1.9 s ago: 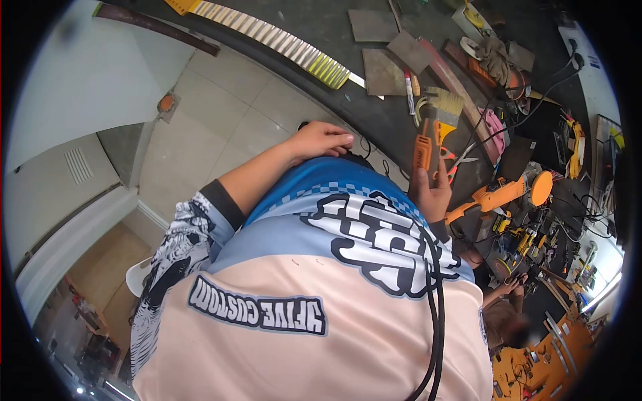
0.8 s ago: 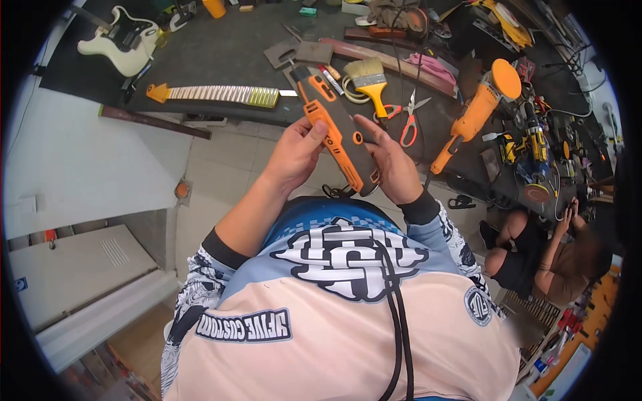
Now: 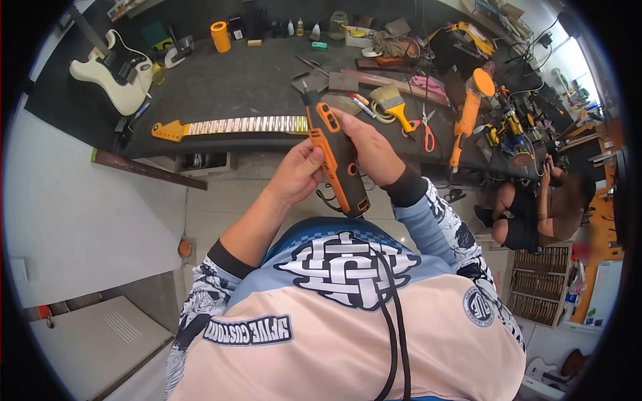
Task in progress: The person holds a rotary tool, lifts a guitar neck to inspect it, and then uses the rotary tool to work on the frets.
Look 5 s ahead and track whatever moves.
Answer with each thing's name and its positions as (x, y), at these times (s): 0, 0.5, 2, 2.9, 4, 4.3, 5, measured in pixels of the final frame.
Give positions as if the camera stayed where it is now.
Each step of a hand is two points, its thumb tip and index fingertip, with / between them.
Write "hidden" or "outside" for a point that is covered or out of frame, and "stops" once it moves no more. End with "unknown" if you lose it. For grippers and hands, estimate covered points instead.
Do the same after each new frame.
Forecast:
orange and grey rotary tool: (334, 155) (356, 199) (374, 95) (361, 74) stops
taped maple guitar neck: (233, 125) (233, 125) (233, 125) (233, 125) (233, 125) (233, 125) (228, 143)
left hand: (316, 146)/(338, 139) (338, 205)/(357, 186) (371, 80)/(385, 76) (340, 110)/(323, 109) (201, 231)/(197, 237) (163, 172)/(152, 154) (177, 156)/(173, 142)
right hand: (347, 115)/(325, 112) (366, 171)/(347, 147) (408, 130)/(393, 119) (370, 83)/(371, 79) (367, 90)/(374, 69) (324, 154)/(337, 131) (316, 158)/(329, 147)

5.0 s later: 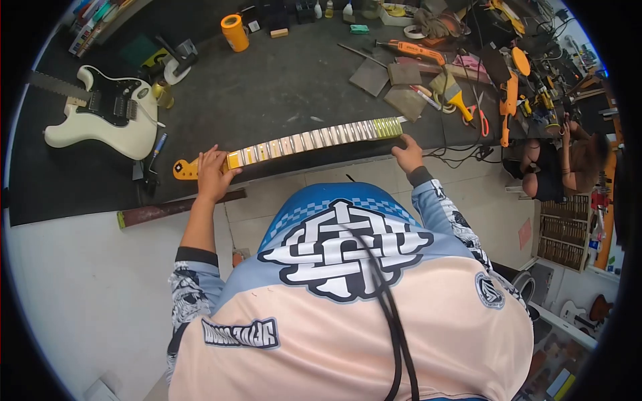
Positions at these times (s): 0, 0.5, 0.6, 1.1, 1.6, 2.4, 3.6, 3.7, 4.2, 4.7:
taped maple guitar neck: (296, 143) (328, 56) (349, 10) outside outside (397, 67) (415, 117) (416, 117) (420, 126) (418, 133)
left hand: (239, 171)/(228, 155) (154, 147)/(127, 118) (116, 130)/(90, 101) (94, 105)/(92, 78) (99, 110)/(97, 82) (112, 149)/(125, 138) (178, 166)/(173, 135) (183, 163)/(179, 133) (199, 162)/(192, 135) (200, 171)/(191, 140)
right hand: (393, 147)/(399, 132) (502, 87)/(516, 71) (544, 81)/(555, 71) (572, 88)/(578, 84) (575, 100)/(578, 96) (576, 130)/(577, 122) (564, 161)/(567, 151) (565, 164)/(569, 152) (561, 170)/(569, 159) (556, 170)/(567, 161)

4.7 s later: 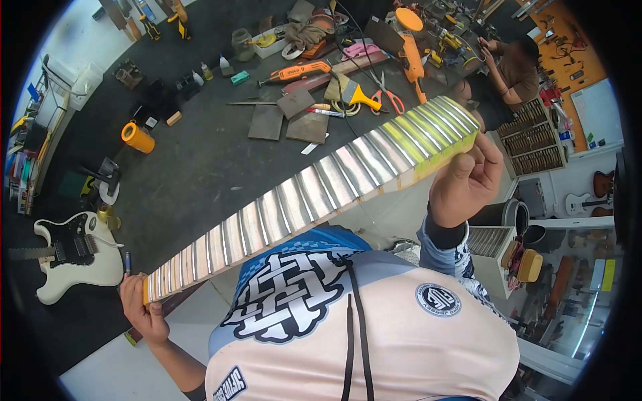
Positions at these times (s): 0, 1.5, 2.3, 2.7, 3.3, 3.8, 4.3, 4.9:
taped maple guitar neck: (284, 209) (270, 218) (252, 222) (243, 226) (225, 241) (215, 255) (212, 266) (208, 271)
left hand: (156, 304)/(140, 277) (137, 304)/(117, 307) (137, 304)/(117, 308) (137, 302)/(115, 307) (142, 306)/(118, 303) (141, 308)/(118, 310) (142, 313)/(118, 317) (143, 312)/(122, 321)
right hand: (458, 157)/(475, 131) (474, 165)/(437, 110) (468, 154)/(429, 101) (468, 151)/(432, 101) (470, 152)/(435, 106) (468, 144)/(429, 104) (464, 141)/(429, 106) (460, 138)/(424, 107)

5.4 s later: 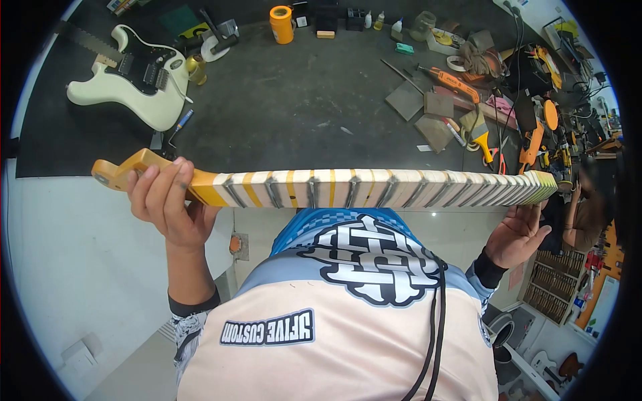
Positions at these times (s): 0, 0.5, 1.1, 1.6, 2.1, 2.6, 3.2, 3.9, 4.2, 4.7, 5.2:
taped maple guitar neck: (331, 188) (319, 182) (285, 183) (256, 189) (234, 208) (259, 180) (311, 152) (311, 159) (310, 157) (304, 167) (299, 174)
left hand: (219, 176)/(186, 168) (229, 185)/(191, 165) (200, 189)/(173, 165) (180, 201)/(177, 188) (168, 209)/(164, 208) (188, 189)/(183, 191) (246, 161)/(235, 154) (243, 159)/(233, 152) (238, 159)/(233, 149) (230, 158)/(216, 140) (231, 165)/(211, 140)
right hand: (548, 233)/(539, 197) (542, 220)/(523, 187) (527, 232)/(508, 200) (503, 252)/(510, 210) (477, 267)/(491, 229) (394, 182)/(412, 167) (399, 169)/(420, 153) (405, 173)/(418, 150) (430, 181)/(438, 164) (466, 100)/(469, 78) (458, 93)/(459, 76)

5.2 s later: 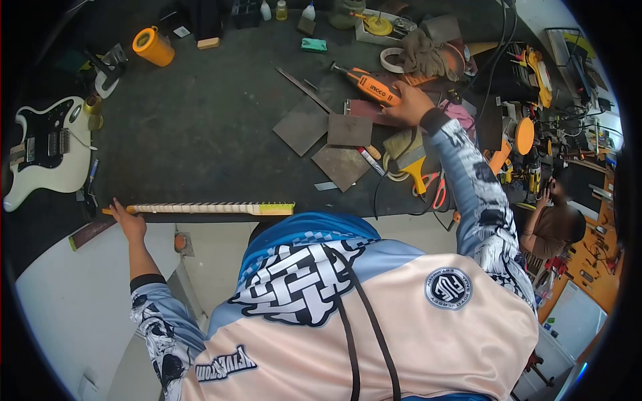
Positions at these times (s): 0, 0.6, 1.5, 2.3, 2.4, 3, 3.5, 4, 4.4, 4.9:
orange and grey rotary tool: (376, 88) (322, 189) (326, 192) (359, 205) (358, 204) (354, 191) (352, 211) (352, 217) (356, 219) (349, 228)
right hand: (385, 110)/(393, 81) (336, 221)/(325, 167) (342, 231)/(330, 167) (362, 158)/(340, 176) (355, 159)/(338, 174) (355, 157)/(341, 155) (340, 266)/(373, 179) (352, 272)/(378, 178) (350, 274)/(382, 180) (346, 289)/(385, 190)

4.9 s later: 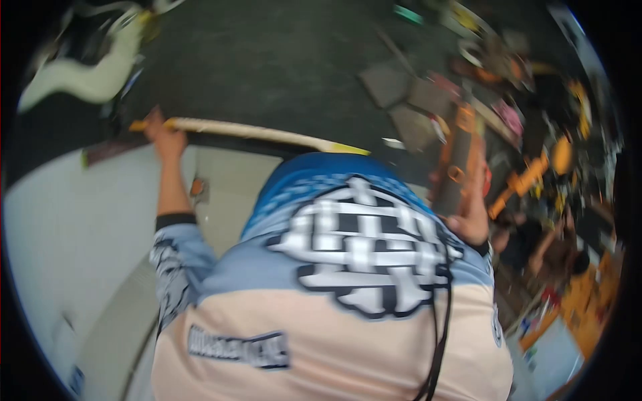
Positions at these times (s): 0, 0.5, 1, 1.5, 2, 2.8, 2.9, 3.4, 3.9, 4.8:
orange and grey rotary tool: (457, 160) (434, 156) (260, 129) (215, 112) (204, 111) stops
taped maple guitar neck: (249, 131) (224, 127) (206, 129) (195, 125) stops
left hand: (175, 127)/(156, 108) (172, 124)/(155, 113) (163, 118)/(148, 120) (164, 124)/(153, 124) (164, 124)/(154, 123) (167, 124)/(156, 122) stops
right hand: (449, 219)/(476, 143) (433, 166)/(430, 140) (248, 127)/(252, 94) (207, 114)/(212, 96) (203, 116)/(199, 96) (206, 121)/(198, 102) stops

